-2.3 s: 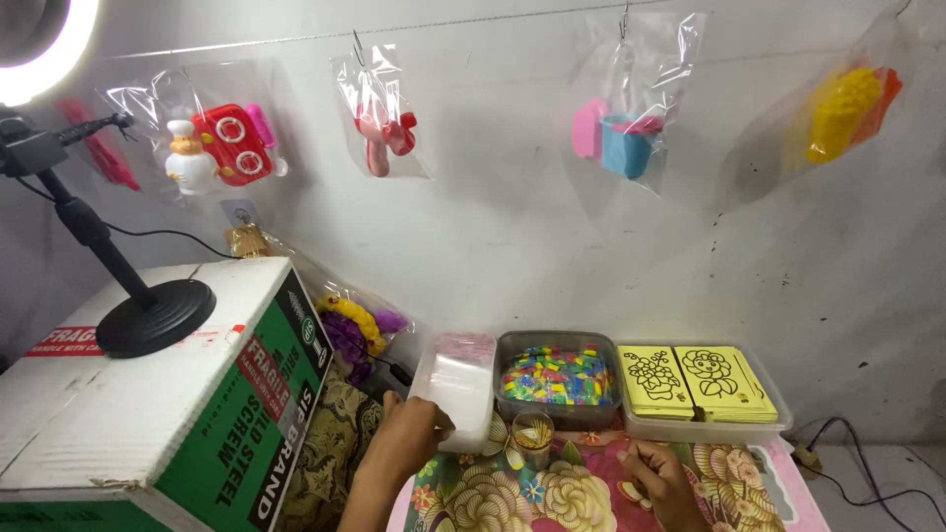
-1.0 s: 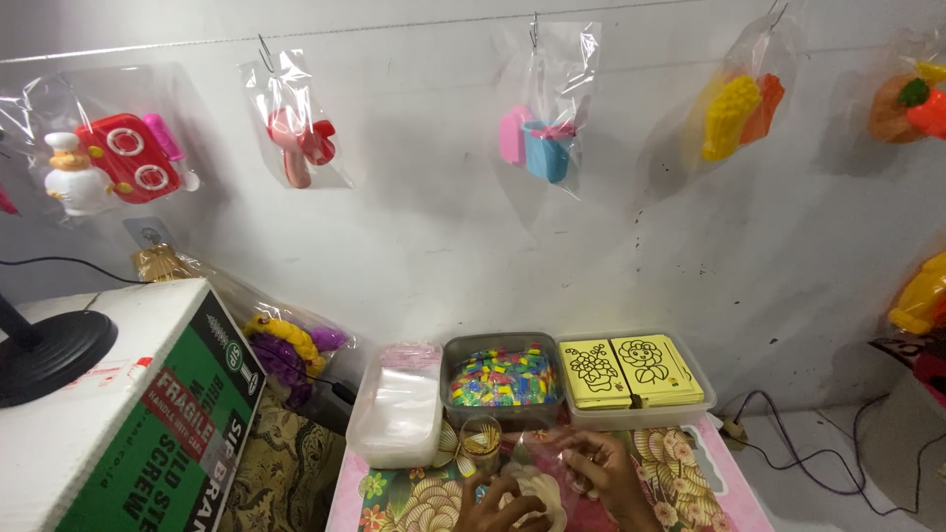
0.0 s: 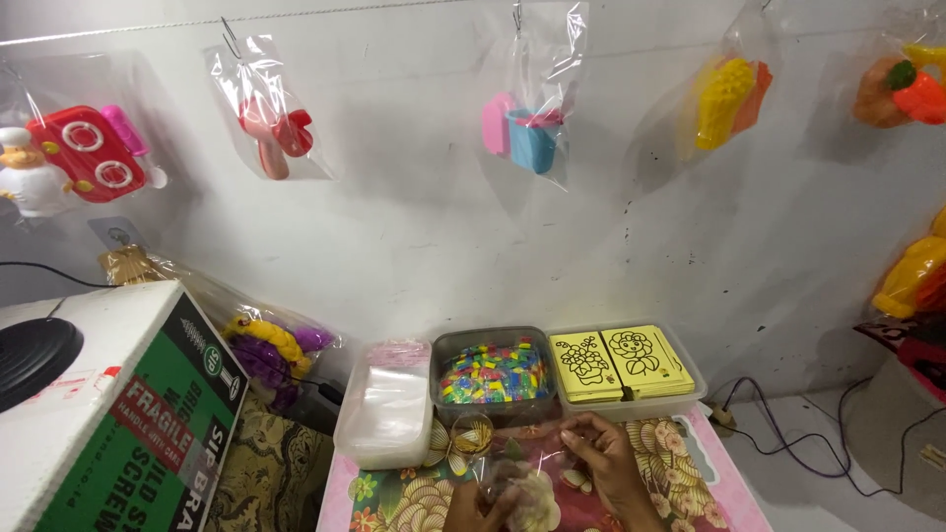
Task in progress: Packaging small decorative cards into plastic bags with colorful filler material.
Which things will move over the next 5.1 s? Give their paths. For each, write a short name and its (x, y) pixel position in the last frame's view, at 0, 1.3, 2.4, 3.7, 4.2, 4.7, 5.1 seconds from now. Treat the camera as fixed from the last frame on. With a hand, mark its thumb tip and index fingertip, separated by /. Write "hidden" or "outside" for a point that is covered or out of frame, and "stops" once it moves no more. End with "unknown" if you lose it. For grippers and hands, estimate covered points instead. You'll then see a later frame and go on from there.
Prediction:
yellow flower picture card: (585, 364) (585, 364) (580, 363) (604, 425) (606, 428) (618, 428) (631, 429)
left hand: (516, 485)/(511, 480) (505, 475)/(520, 477) (502, 474)/(508, 479) (492, 470)/(497, 495) stops
right hand: (563, 437)/(563, 432) (575, 426)/(552, 437) (597, 396)/(568, 368) (626, 452)/(628, 442) (628, 452)/(634, 442) (641, 444)/(644, 431) (616, 449)/(670, 429)

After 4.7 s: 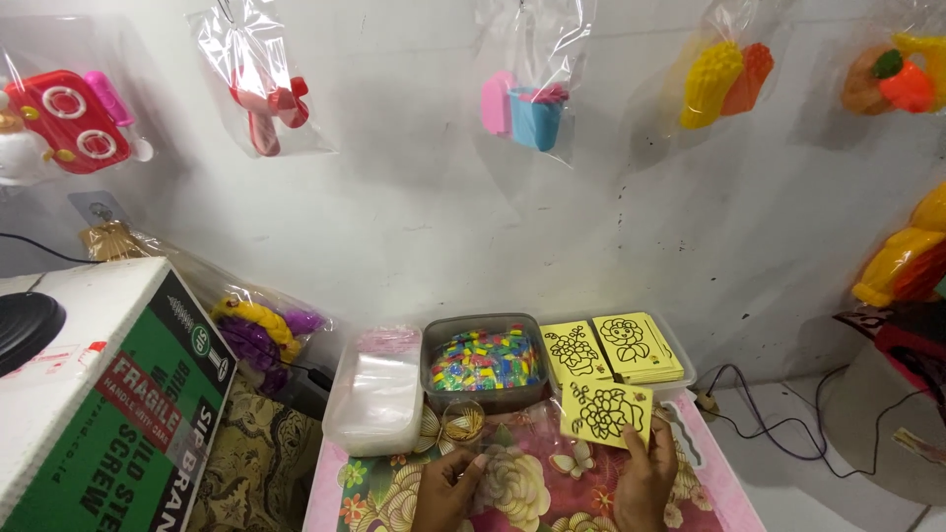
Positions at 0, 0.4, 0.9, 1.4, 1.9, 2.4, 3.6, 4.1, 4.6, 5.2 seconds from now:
yellow flower picture card: (606, 412) (619, 414) (604, 424) (615, 418) (608, 415) (597, 419) (593, 425) (587, 425) (596, 428) (576, 443)
left hand: (484, 457)/(481, 479) (484, 460)/(485, 478) (488, 461)/(492, 477) (488, 458)/(492, 475) (490, 458)/(495, 475) (489, 460)/(499, 470) (493, 456)/(494, 488) (488, 453)/(496, 480) (481, 450)/(469, 486) (491, 459)/(498, 478)
right hand: (629, 428)/(631, 416) (604, 432)/(657, 413) (591, 434)/(632, 412) (609, 423)/(654, 406) (587, 431)/(642, 401) (581, 437)/(630, 398) (589, 429)/(624, 420) (588, 435)/(604, 419) (606, 439)/(636, 411) (579, 434)/(596, 417)

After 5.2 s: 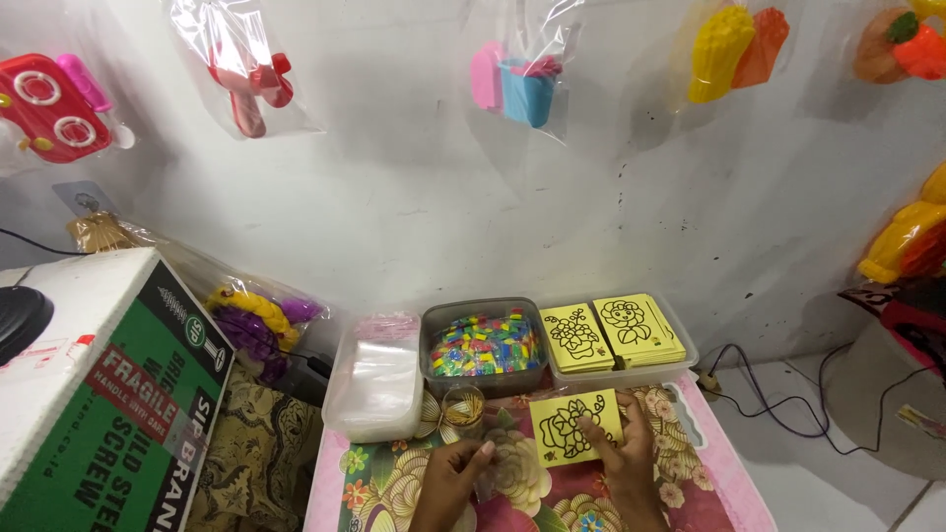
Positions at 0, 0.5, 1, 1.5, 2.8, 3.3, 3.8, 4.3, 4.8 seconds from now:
yellow flower picture card: (576, 427) (542, 432) (526, 438) (517, 449) (507, 451) stops
left hand: (492, 444)/(499, 463) (503, 456)/(505, 453) (496, 449)/(498, 442) stops
right hand: (580, 418)/(597, 401) (572, 424)/(577, 420) (564, 435)/(565, 413) (559, 442)/(560, 440) (559, 434)/(551, 443) (578, 428)/(573, 430) (517, 361)/(505, 349) (492, 368)/(474, 350) (513, 338)/(517, 339)

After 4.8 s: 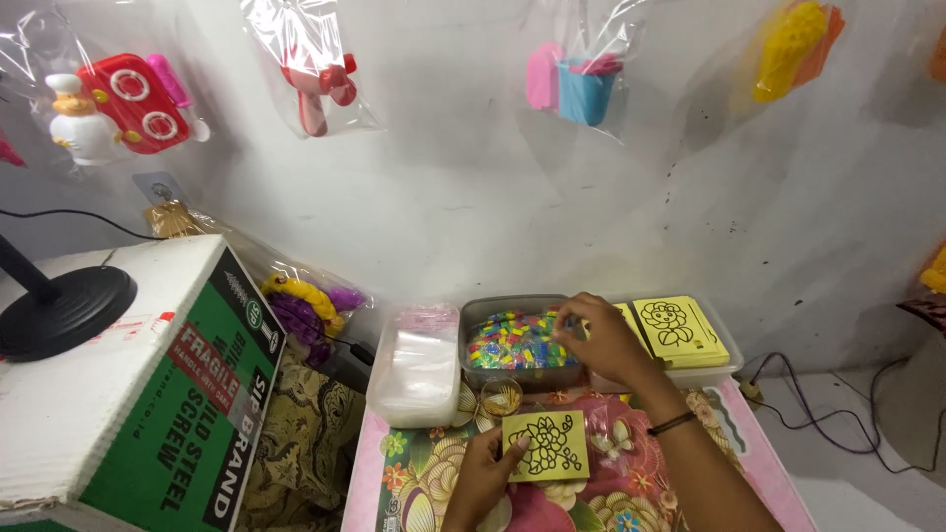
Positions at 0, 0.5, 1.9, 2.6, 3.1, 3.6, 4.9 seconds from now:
clear plastic bag: (562, 445) (561, 445) (562, 448) (562, 464) (568, 465) (571, 463) (562, 449)
strip of colorful filler packets: (571, 325) (636, 395) (578, 426) (551, 445) (543, 446) (542, 442) (529, 430)
left hand: (529, 437)/(537, 438) (526, 440)/(532, 431) (528, 442)/(534, 439) (538, 452)/(538, 454) (536, 452)/(537, 459) (539, 453)/(539, 463) (525, 440)/(537, 442)
right hand: (553, 334)/(557, 335) (646, 401)/(645, 389) (584, 432)/(605, 433) (554, 448)/(580, 441) (564, 447)/(569, 452) (565, 449)/(569, 447) (625, 408)/(613, 409)

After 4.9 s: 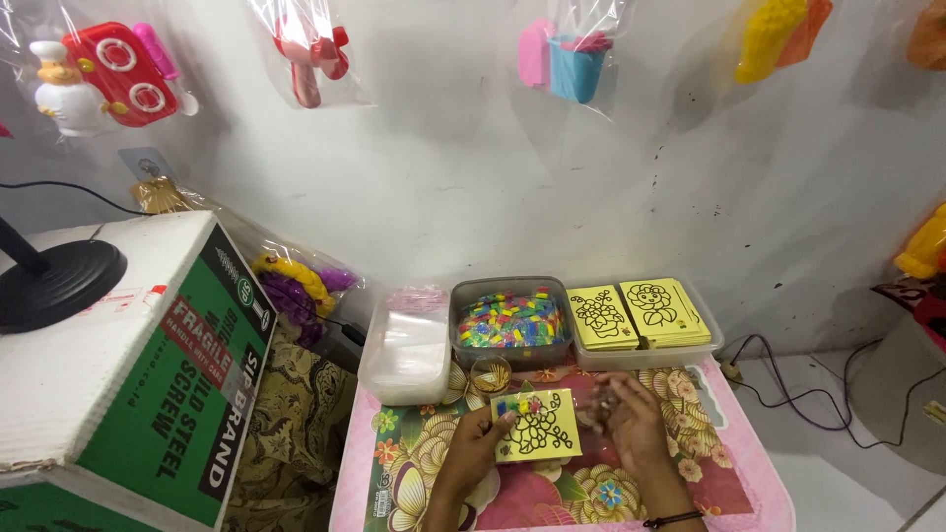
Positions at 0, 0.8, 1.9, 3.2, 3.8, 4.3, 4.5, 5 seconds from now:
clear plastic bag: (550, 423) (542, 441) (541, 434) (550, 425) stops
thin wooden stick: hidden hidden hidden (629, 389) (625, 393) (628, 394) (625, 392) (614, 417)
left hand: (515, 413)/(526, 416) (517, 412)/(511, 435) (515, 411)/(517, 427) (514, 412)/(522, 417) (515, 412)/(523, 418) (515, 412)/(522, 419) (513, 412)/(522, 420) (508, 411)/(515, 416)
right hand: (611, 383)/(599, 384) (510, 415)/(479, 370) (506, 390)/(506, 394) (637, 396)/(633, 398) (627, 401)/(623, 391) (629, 400)/(625, 388) (624, 398)/(627, 392) (632, 416)/(620, 405)

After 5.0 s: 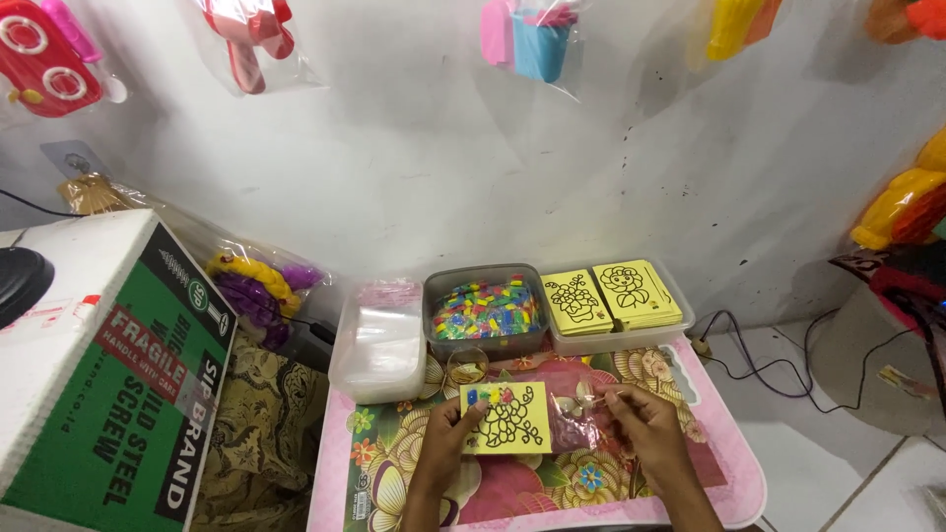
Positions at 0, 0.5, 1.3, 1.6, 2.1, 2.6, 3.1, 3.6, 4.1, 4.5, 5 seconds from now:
clear plastic bag: (529, 418) (525, 414) (525, 426) (526, 423) (528, 417) (528, 420) (527, 418) (530, 415) (534, 402) (537, 428) (534, 441)
yellow flower picture card: (506, 418) (501, 416) (503, 427) (503, 424) (509, 418) (509, 421) (510, 418) (509, 416) (527, 409) (537, 446) (535, 456)
strip of colorful filler packets: (489, 396) (485, 394) (488, 400) (490, 401) (494, 398) (494, 400) (494, 397) (494, 396) (511, 410) (530, 466) (530, 475)
thin wooden stick: (593, 402) (587, 397) (549, 397) hidden hidden hidden hidden hidden hidden hidden hidden
left hand: (488, 404)/(495, 408) (484, 401)/(487, 414) (485, 406)/(490, 415) (484, 405)/(493, 411) (506, 427)/(499, 406) (506, 429)/(500, 405) (505, 424)/(501, 404) (504, 422)/(500, 401) (481, 417)/(505, 419) (508, 423)/(508, 410) (504, 416)/(500, 427)
right hand: (611, 400)/(599, 390) (609, 400)/(608, 385) (568, 407)/(565, 395) (578, 411)/(565, 402) (543, 431)/(543, 407) (543, 426)/(548, 416) (564, 404)/(548, 413) (604, 389)/(593, 384) (569, 403)/(622, 357) (549, 412)/(575, 350) (554, 415)/(542, 393)

